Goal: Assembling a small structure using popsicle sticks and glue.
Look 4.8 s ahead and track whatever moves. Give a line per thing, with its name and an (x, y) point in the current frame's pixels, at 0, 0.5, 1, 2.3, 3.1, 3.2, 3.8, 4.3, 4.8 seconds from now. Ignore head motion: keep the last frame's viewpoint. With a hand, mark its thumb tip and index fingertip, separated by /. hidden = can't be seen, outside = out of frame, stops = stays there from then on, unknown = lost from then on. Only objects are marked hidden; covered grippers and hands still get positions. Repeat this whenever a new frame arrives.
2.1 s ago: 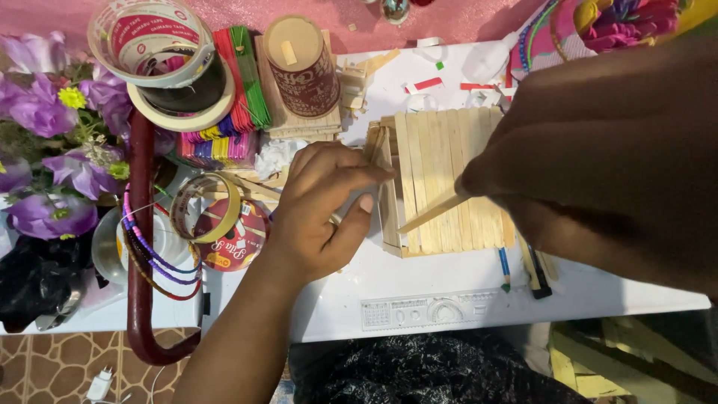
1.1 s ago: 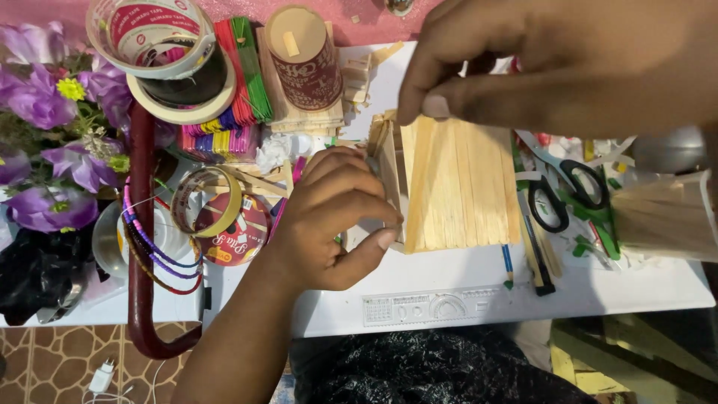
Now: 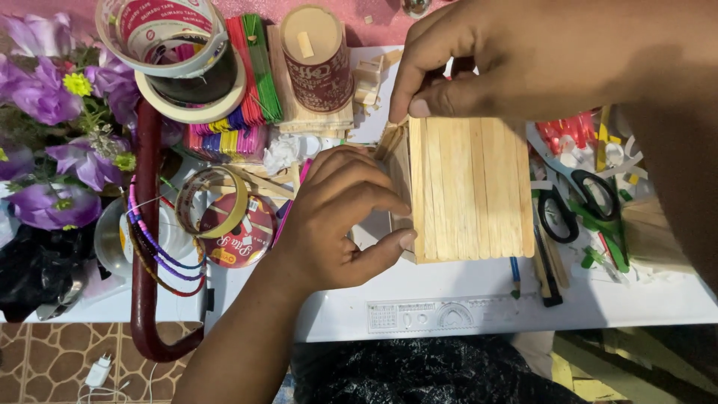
left hand: (414, 230)/(404, 212) (413, 229)/(404, 201) (411, 228)/(405, 189) (408, 250)/(387, 138) (407, 129)/(406, 63) (405, 131)/(406, 69) (398, 136)/(405, 82) (400, 134)/(410, 84) (405, 134)/(419, 87)
right hand: (414, 108)/(393, 126) (415, 107)/(392, 125) (413, 106)/(392, 126) (526, 30)/(515, 24) (523, 289)/(596, 159) (511, 287)/(579, 158) (457, 313)/(524, 198) (444, 305)/(501, 171) (604, 171)/(570, 115)

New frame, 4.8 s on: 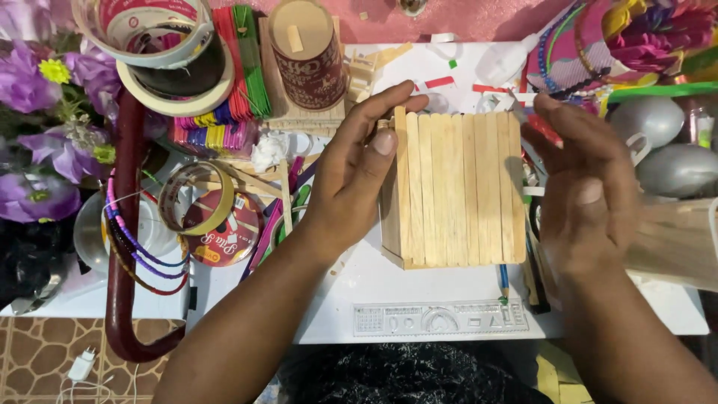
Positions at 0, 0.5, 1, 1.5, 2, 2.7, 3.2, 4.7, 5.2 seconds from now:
left hand: (389, 138)/(407, 89) (389, 137)/(408, 95) (387, 136)/(410, 97) (392, 138)/(412, 100) (399, 145)/(409, 98) (396, 144)/(411, 102) (411, 152)/(407, 98) (436, 168)/(412, 89) (314, 178)/(316, 147)
right hand: (592, 184)/(560, 123) (567, 185)/(544, 118) (560, 186)/(543, 119) (554, 185)/(541, 118) (547, 187)/(542, 118) (547, 187)/(540, 120) (546, 188)/(538, 119) (569, 239)/(490, 178) (629, 134)/(627, 123)

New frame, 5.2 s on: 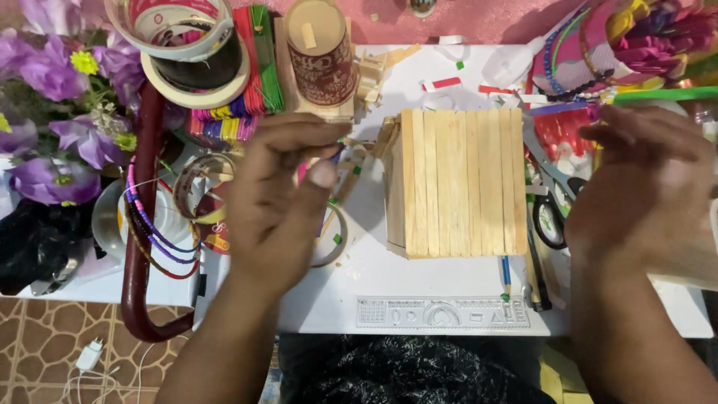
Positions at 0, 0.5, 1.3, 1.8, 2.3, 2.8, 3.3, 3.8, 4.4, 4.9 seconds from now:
left hand: (325, 165)/(328, 137) (384, 131)/(368, 72) (394, 141)/(382, 86) (392, 141)/(381, 85) (397, 143)/(383, 85) (387, 153)/(391, 93) (346, 193)/(362, 128) (484, 295)/(469, 201) (497, 274)/(469, 193) (495, 276)/(464, 189)
right hand: (630, 134)/(628, 123) (554, 166)/(559, 99) (544, 167)/(539, 99) (547, 168)/(544, 100) (544, 167)/(539, 100) (550, 168)/(546, 100) (655, 128)/(633, 112) (616, 66)/(539, 25) (615, 75)/(504, 38) (600, 83)/(500, 40)

